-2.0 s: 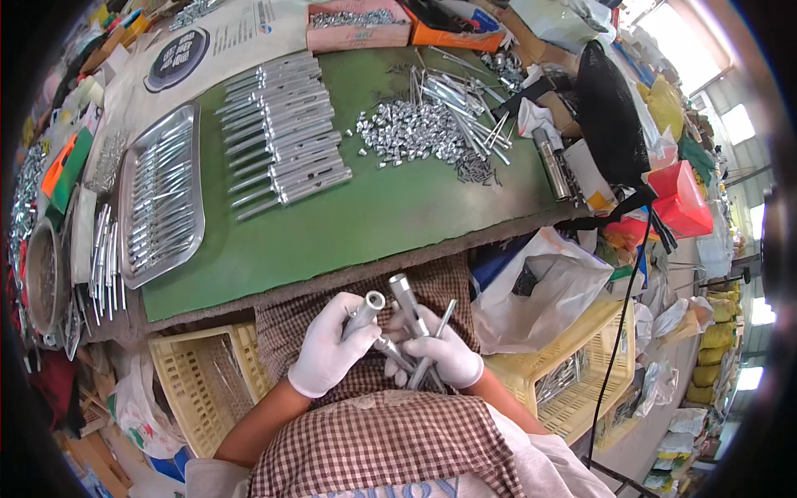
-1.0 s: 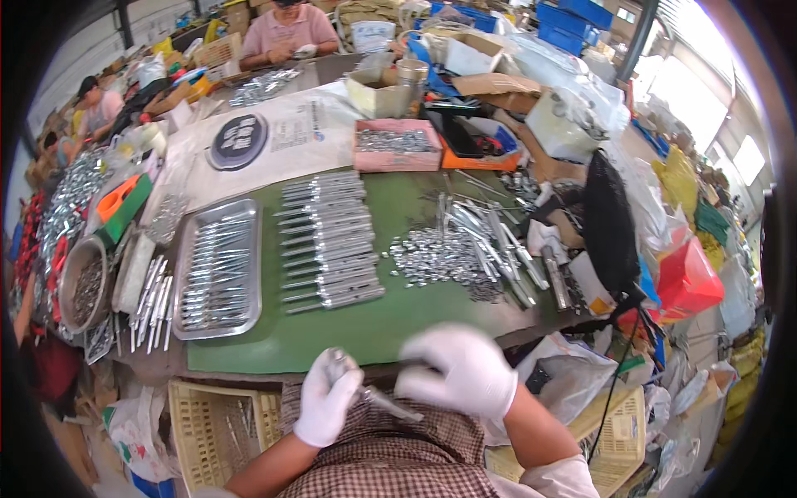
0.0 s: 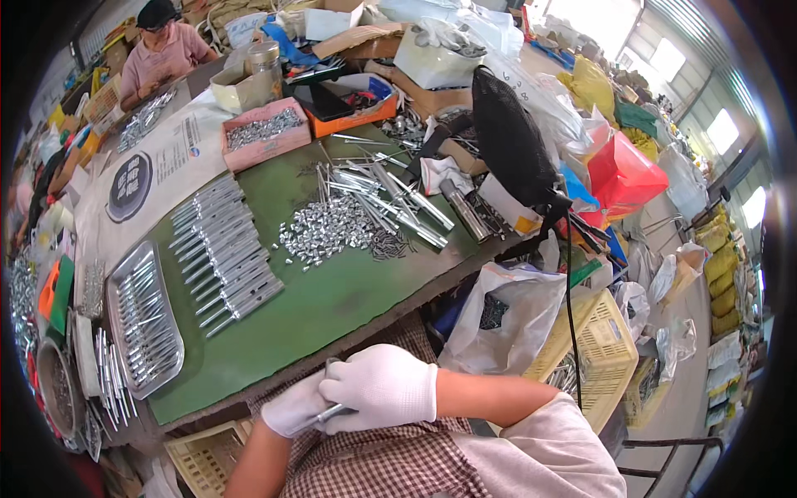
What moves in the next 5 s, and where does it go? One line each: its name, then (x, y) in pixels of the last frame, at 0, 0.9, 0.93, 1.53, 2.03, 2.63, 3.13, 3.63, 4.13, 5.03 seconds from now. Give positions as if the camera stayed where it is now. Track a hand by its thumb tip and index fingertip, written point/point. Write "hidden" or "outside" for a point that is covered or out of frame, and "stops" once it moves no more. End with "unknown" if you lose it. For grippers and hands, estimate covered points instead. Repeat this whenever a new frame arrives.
bunch of silver metal tubes: (326, 408) (319, 300) (319, 299) (315, 325) (319, 336) (358, 358) (339, 361) (328, 339) (272, 318) (267, 316)
silver tube with thin stem: (423, 204) (423, 204) (423, 204) (413, 198) (414, 179) hidden hidden hidden hidden hidden
silver tube with thin stem: (418, 229) (418, 229) (418, 229) (418, 229) (415, 202) (416, 194) (410, 246) hidden hidden hidden
left hand: (340, 387)/(354, 371) (293, 283)/(312, 272) (294, 280)/(313, 271) (317, 306)/(324, 286) (301, 309)/(332, 294) (356, 344)/(376, 324) (335, 348)/(354, 325) (315, 329)/(337, 293) (262, 299)/(275, 268) (260, 299)/(271, 265)
right hand: (333, 421)/(342, 390) (372, 246)/(381, 246) (366, 269)/(377, 266) (425, 236)/(438, 235) (456, 208)/(443, 216) (427, 211)/(440, 204) (457, 228)/(445, 229) (565, 321)/(564, 318) (517, 385)/(524, 395) (538, 372)/(544, 382)

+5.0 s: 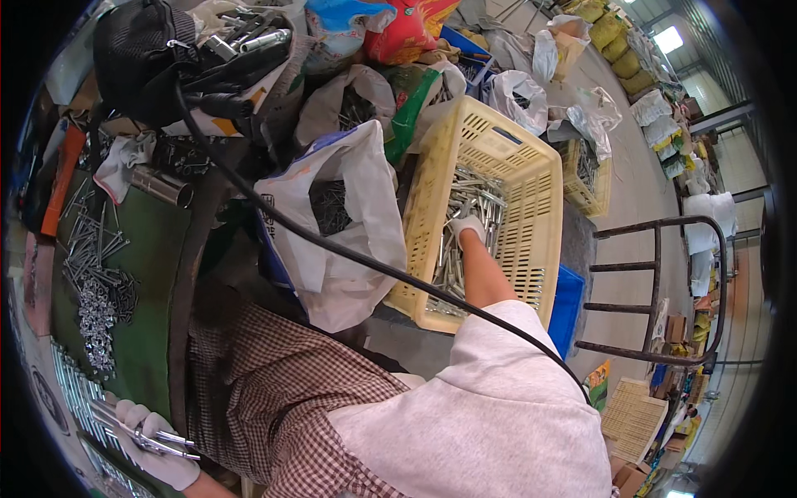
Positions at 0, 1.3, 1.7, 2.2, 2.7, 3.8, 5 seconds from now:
bunch of silver metal tubes: (137, 432) (144, 408) (146, 417) (139, 447) (155, 479) (194, 477) (194, 483)
silver tube with thin stem: hidden (192, 405) (115, 426) hidden hidden hidden hidden
left hand: (121, 431)/(105, 392) (121, 427)/(119, 379) (129, 423)/(119, 384) (131, 436)/(116, 403) (159, 444)/(124, 450) (202, 476)/(178, 478) (197, 479)/(178, 486)
right hand: (449, 220)/(465, 225) (212, 435)/(214, 412) (135, 444)/(114, 418) (126, 447)/(94, 437) (153, 493)/outside (132, 476)/(124, 473) unknown

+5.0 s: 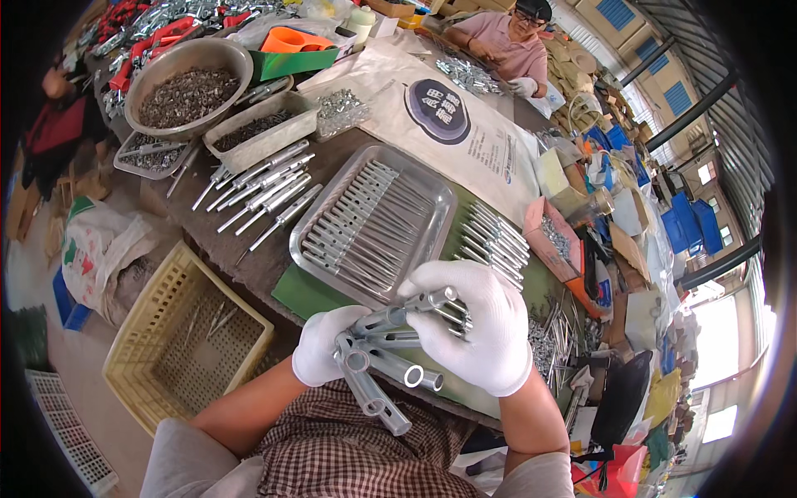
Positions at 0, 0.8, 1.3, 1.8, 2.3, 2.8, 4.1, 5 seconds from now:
bunch of silver metal tubes: (374, 355) (379, 359) (382, 355) (370, 349) (361, 344) (319, 331) (367, 359) (364, 347)
pointed metal plunger rod: hidden hidden (354, 232) (405, 220) (424, 225) (477, 267) hidden hidden
left hand: (374, 357)/(366, 318) (374, 364)/(372, 325) (375, 360)/(373, 322) (369, 351)/(361, 311) (359, 333)/(354, 307) (303, 286)/(314, 298) (358, 343)/(363, 323) (363, 343)/(359, 307)
right hand: (415, 310)/(420, 273) (369, 236)/(367, 215) (353, 237)/(358, 218) (409, 225)/(401, 213) (428, 231)/(420, 218) (483, 263)/(473, 252) (349, 245)/(359, 235) (438, 239)/(427, 221)

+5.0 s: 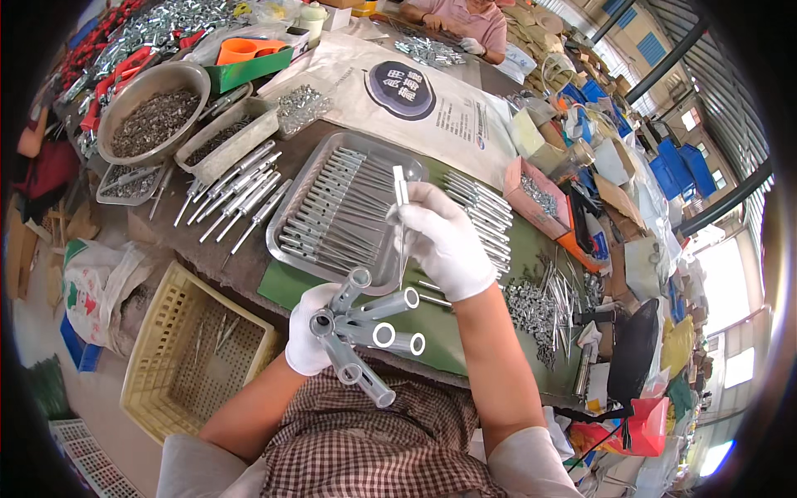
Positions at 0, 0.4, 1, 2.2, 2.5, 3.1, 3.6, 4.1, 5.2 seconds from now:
bunch of silver metal tubes: (355, 332) (341, 330) (343, 333) (358, 343) (357, 340) (344, 323) (355, 327) (355, 329) (278, 321)
pointed metal plunger rod: (402, 212) (516, 250) (427, 282) hidden hidden hidden hidden hidden hidden
pointed metal plunger rod: hidden hidden hidden hidden (318, 231) (465, 272) (406, 303) (406, 320) hidden
left hand: (354, 329)/(344, 293) (317, 292)/(324, 308) (352, 333)/(346, 301) (356, 341)/(346, 304) (360, 340)/(353, 305) (314, 306)/(333, 287) (365, 333)/(355, 294) (367, 334)/(356, 296) (264, 287)/(274, 282)
right hand: (404, 210)/(392, 195) (506, 253)/(539, 181) (414, 296)/(426, 230) (320, 240)/(332, 233) (322, 233)/(326, 222) (443, 295)/(458, 216) (391, 313)/(382, 278) (376, 328)/(366, 298) (324, 243)/(333, 242)

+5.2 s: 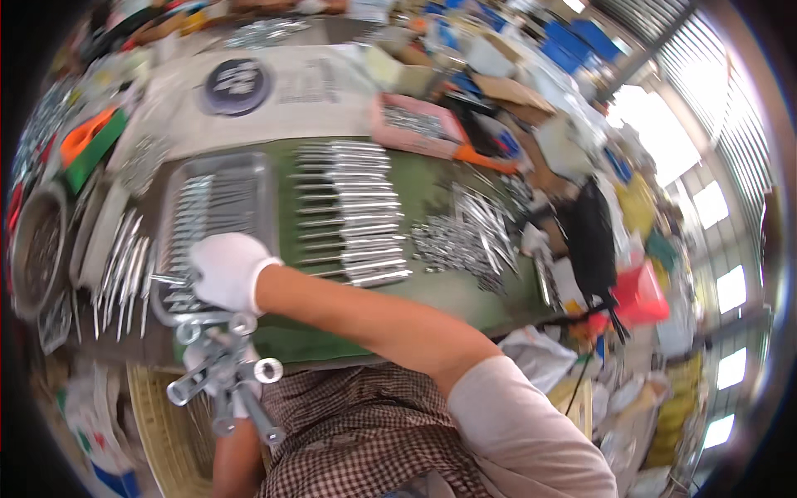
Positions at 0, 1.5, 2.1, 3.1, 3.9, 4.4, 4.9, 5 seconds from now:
bunch of silver metal tubes: (224, 367) (293, 351) (283, 340) (279, 362) (256, 352) (252, 351) (257, 357) (256, 358)
pointed metal plunger rod: hidden (195, 251) (224, 338) hidden hidden hidden hidden hidden
pointed metal plunger rod: hidden hidden hidden (204, 300) (313, 224) (274, 326) (281, 359) (269, 365)
left hand: (197, 343)/(202, 334) (290, 354)/(256, 323) (291, 338)/(252, 315) (283, 362)/(267, 330) (235, 334)/(238, 330) (216, 326)/(236, 322) (247, 341)/(248, 332) (259, 346)/(244, 333)
right hand: (213, 282)/(223, 274) (204, 265)/(201, 236) (243, 348)/(174, 297) (207, 309)/(220, 296) (310, 230)/(293, 180) (275, 339)/(249, 318) (278, 370)/(238, 339) (278, 386)/(233, 350)

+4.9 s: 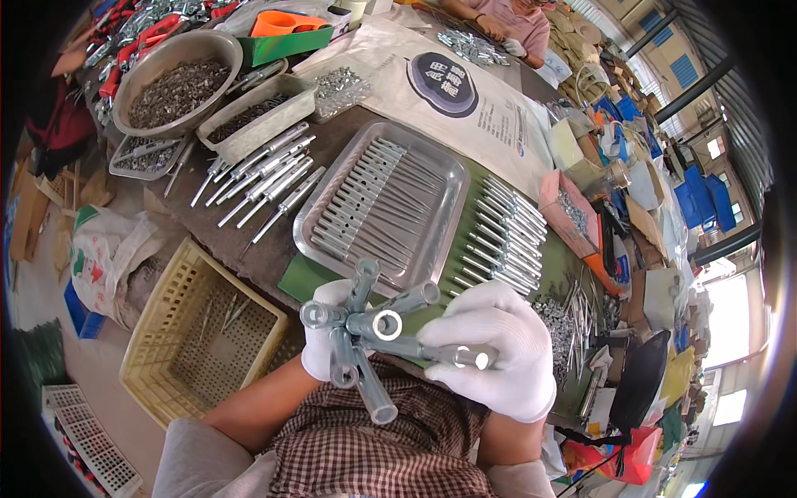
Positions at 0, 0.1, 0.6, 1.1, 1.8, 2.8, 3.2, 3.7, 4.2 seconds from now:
bunch of silver metal tubes: (359, 329) (359, 330) (363, 335) (325, 331) (266, 291) (384, 310) (385, 308) (383, 311) (375, 326)
pointed metal plunger rod: hidden hidden hidden (469, 279) (490, 337) (555, 372) (438, 355) (411, 360) hidden
left hand: (360, 311)/(362, 302) (369, 322)/(360, 302) (364, 324)/(351, 300) (320, 290)/(327, 291) (289, 284)/(300, 278) (382, 312)/(365, 277) (396, 324)/(371, 278) (401, 327)/(379, 286) (379, 336)/(364, 291)
right hand: (428, 362)/(430, 321) (422, 376)/(419, 328) (394, 208)/(395, 209) (486, 292)/(492, 290) (501, 351)/(505, 343) (524, 392)/(560, 337) (426, 353)/(429, 331) (413, 363)/(403, 328) (372, 207)/(375, 202)

